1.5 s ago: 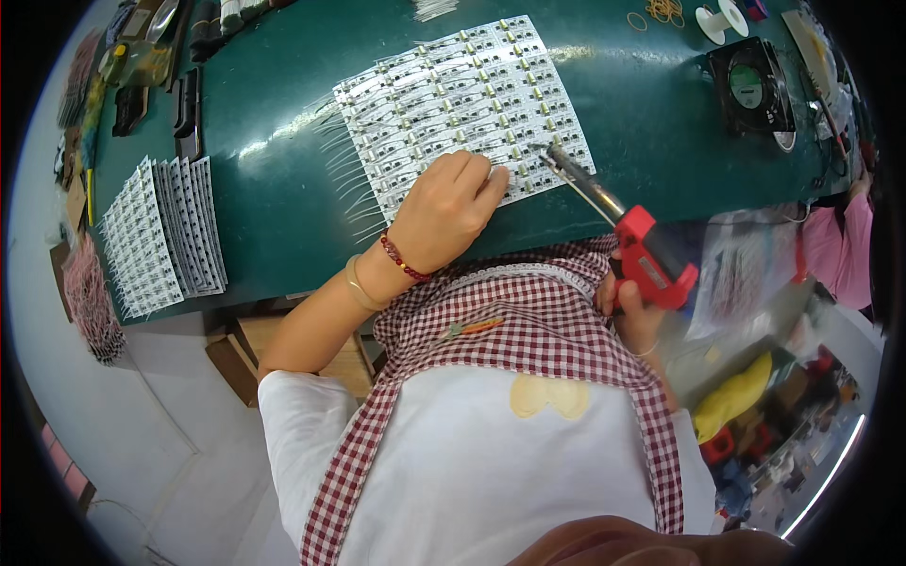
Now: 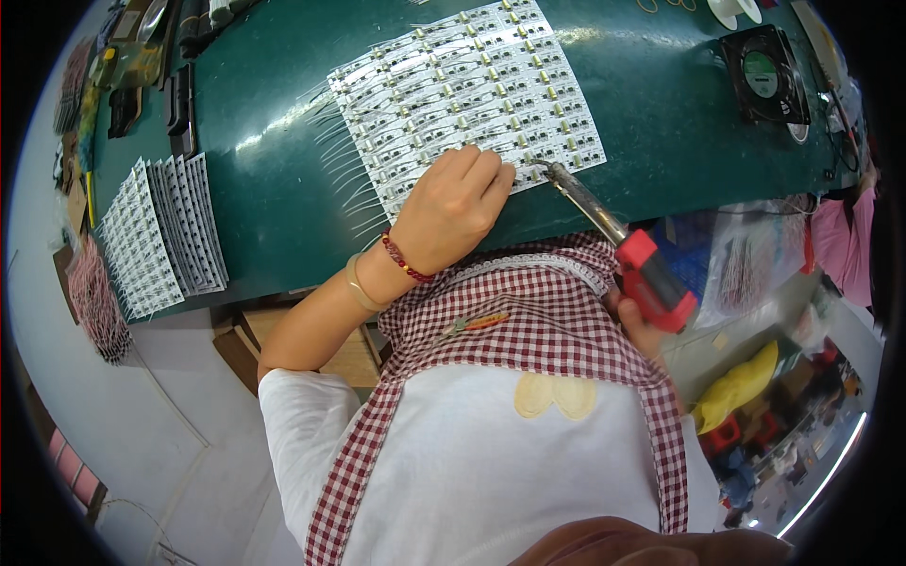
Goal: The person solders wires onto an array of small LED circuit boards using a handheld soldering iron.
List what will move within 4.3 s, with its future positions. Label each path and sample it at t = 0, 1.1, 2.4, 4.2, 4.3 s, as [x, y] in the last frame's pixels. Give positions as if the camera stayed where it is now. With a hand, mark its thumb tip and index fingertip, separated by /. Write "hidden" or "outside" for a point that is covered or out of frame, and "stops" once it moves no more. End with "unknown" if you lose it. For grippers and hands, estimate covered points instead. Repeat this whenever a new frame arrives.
red soldering gun: [637, 258] [633, 268] [630, 272] [740, 129] [735, 120]
left hand: [495, 190]/[512, 170] [497, 201]/[517, 182] [496, 204]/[519, 184] [454, 70]/[460, 58] [453, 62]/[460, 50]
right hand: [612, 302]/[610, 292] [610, 312]/[608, 299] [608, 313]/[610, 297] [728, 190]/[693, 143] [726, 181]/[691, 140]

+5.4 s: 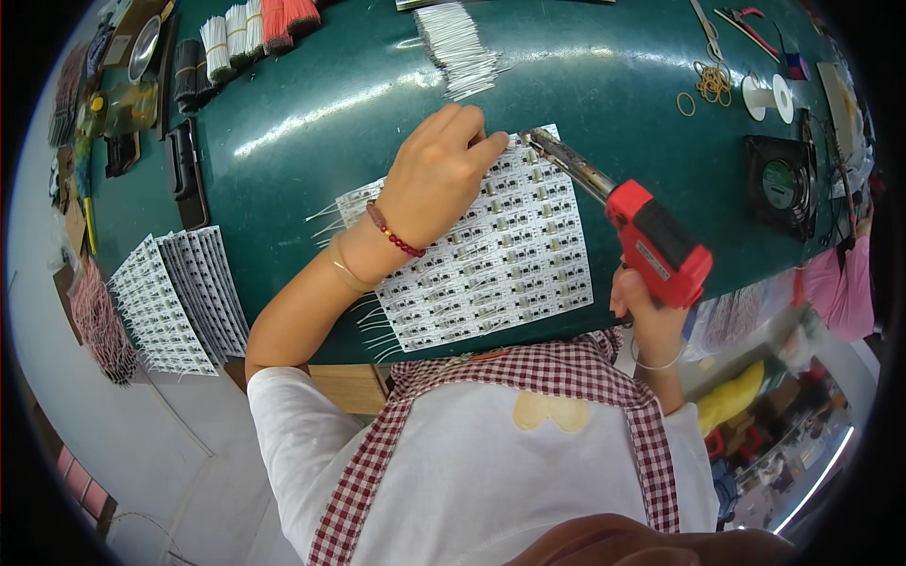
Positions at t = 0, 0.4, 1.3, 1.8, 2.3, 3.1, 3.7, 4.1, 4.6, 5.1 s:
red soldering gun: [634, 216] [635, 220] [655, 228] [639, 234] [636, 239] [645, 250] [651, 256] [636, 255] [645, 258] [635, 255]
small bunch of short white wires: [508, 139] [509, 140] [502, 146] [520, 154] [524, 154] [527, 166] stops
left hand: [477, 153]/[504, 139] [475, 157]/[499, 142] [472, 154]/[494, 141] [488, 171]/[514, 154] [492, 172]/[518, 155] [498, 182]/[522, 168] stops
right hand: [614, 274]/[626, 263] [614, 278]/[626, 268] [638, 284]/[639, 250] [624, 288]/[627, 263] [620, 294]/[627, 271] [627, 304]/[628, 284] [630, 309]/[632, 280] [613, 311]/[621, 289] [626, 309]/[629, 280] [608, 314]/[619, 294]

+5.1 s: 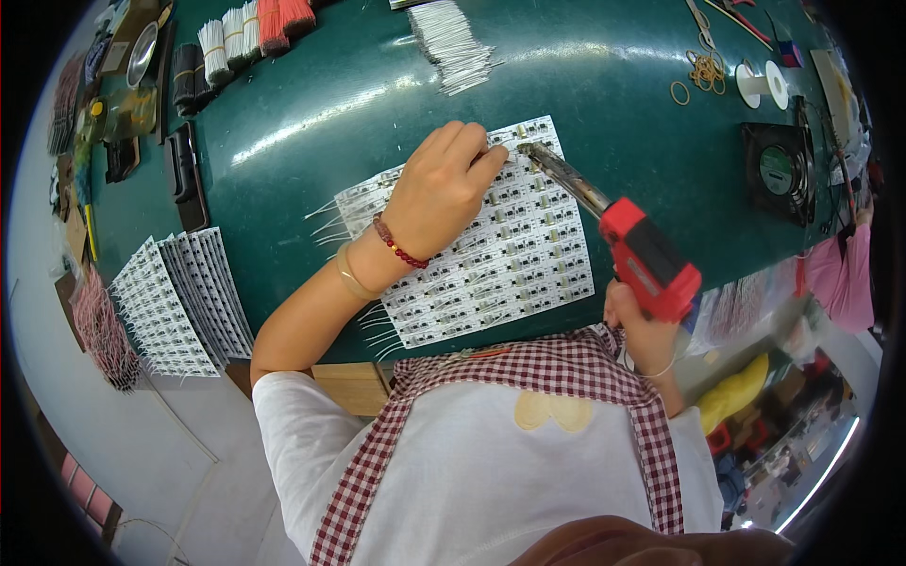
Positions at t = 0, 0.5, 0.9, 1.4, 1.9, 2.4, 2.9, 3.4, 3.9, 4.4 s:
red soldering gun: [626, 231] [633, 233] [637, 235] [631, 235] [644, 240] [632, 242] [647, 247] [640, 255] [650, 252] [662, 246]
small bunch of short white wires: [510, 150] [510, 151] [512, 154] [513, 153] [511, 153] [516, 161] [514, 160] [514, 175] [483, 168] [488, 174]
left hand: [479, 168]/[504, 151] [479, 168]/[503, 152] [481, 169]/[503, 156] [482, 170]/[504, 155] [484, 170]/[503, 157] [492, 178]/[512, 163] [490, 175]/[507, 163] [488, 179]/[508, 168] [468, 171]/[474, 166] [476, 175]/[482, 170]
right hand: [603, 292]/[613, 271] [612, 290]/[620, 261] [617, 288]/[621, 259] [614, 288]/[616, 266] [622, 294]/[626, 263] [610, 298]/[617, 285] [625, 299]/[628, 267] [622, 306]/[624, 274] [627, 300]/[631, 268] [641, 297]/[639, 264]

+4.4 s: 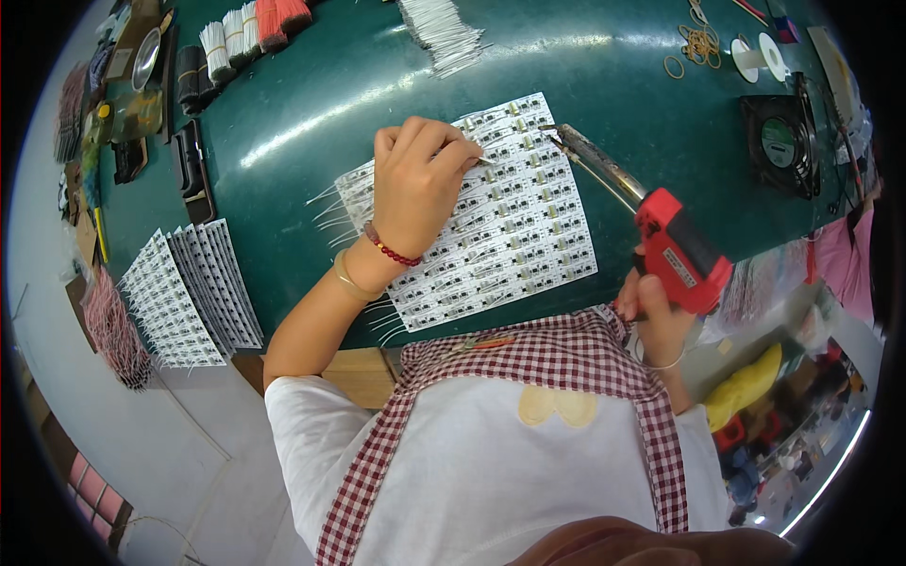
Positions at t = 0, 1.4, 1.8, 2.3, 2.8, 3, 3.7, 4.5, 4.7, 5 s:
red soldering gun: [661, 224] [669, 218] [672, 217] [679, 214] [677, 215] [676, 213] [661, 224] [700, 215] [668, 220] [653, 222]
small bunch of short white wires: [481, 157] [478, 153] [479, 159] [500, 150] [498, 147] [501, 145] [506, 162] [561, 209] [614, 268] [609, 259]
left hand: [470, 159]/[475, 153] [465, 151]/[471, 149] [462, 155]/[473, 152] [480, 156]/[493, 148] [486, 149]/[494, 146] [491, 146]/[496, 144] [492, 161]/[500, 157] [559, 215]/[561, 208] [605, 267]/[605, 260] [612, 269]/[613, 260]
right hand: [641, 276]/[639, 243] [651, 268]/[646, 237] [652, 267]/[646, 236] [662, 264]/[653, 233] [661, 263]/[652, 235] [660, 263]/[651, 233] [646, 271]/[640, 243] [647, 278]/[661, 228] [594, 298]/[612, 244] [586, 278]/[605, 248]

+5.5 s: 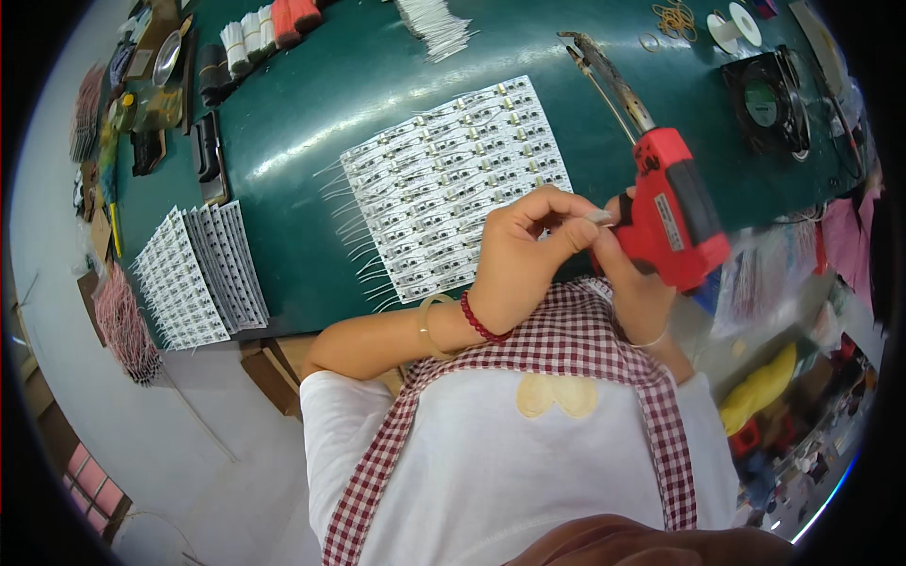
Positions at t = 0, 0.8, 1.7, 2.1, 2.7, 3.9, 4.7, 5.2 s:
red soldering gun: [661, 168] [660, 156] [620, 196] [633, 197] [625, 205] [626, 222] [632, 228] [622, 228]
small bunch of short white wires: [597, 221] [578, 215] [502, 127] [500, 129] [506, 132] [511, 142] stops
left hand: [593, 231]/[592, 218] [562, 216]/[563, 206] [474, 139]/[496, 128] [477, 140]/[495, 129] [480, 146]/[500, 132] [485, 157]/[505, 143] stops
right hand: [589, 238]/[617, 189] [600, 226]/[614, 194] [598, 250]/[610, 234] [610, 251]/[613, 239] [608, 254]/[610, 256] [604, 275]/[609, 261] [609, 281]/[612, 268] [600, 283]/[606, 269]

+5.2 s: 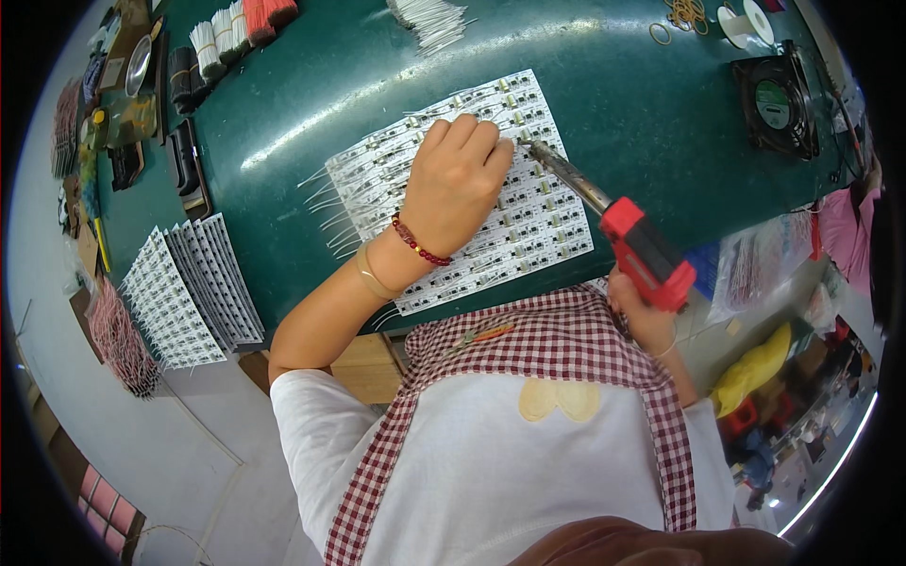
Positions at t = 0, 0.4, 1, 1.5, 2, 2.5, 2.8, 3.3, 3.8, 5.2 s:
red soldering gun: [626, 228] [632, 230] [642, 236] [643, 239] [635, 240] [639, 244] [639, 248] [635, 251] [629, 253] [640, 262]
small bunch of short white wires: [514, 144] [513, 149] [512, 158] [507, 156] [514, 160] [511, 158] [514, 163] [513, 167] [515, 168] [518, 174]
left hand: [488, 160]/[509, 148] [487, 161]/[506, 151] [490, 169]/[502, 163] [487, 175]/[501, 162] [485, 174]/[511, 163] [486, 171]/[510, 161] [489, 172]/[507, 163] [484, 173]/[502, 164] [486, 175]/[507, 168] [495, 185]/[514, 177]
right hand: [603, 284]/[609, 270] [612, 281]/[614, 273] [618, 289]/[616, 276] [619, 289]/[616, 283] [613, 290]/[612, 288] [612, 293]/[610, 287] [616, 295]/[613, 292] [606, 299]/[611, 283] [603, 300]/[608, 283] [611, 308]/[614, 290]

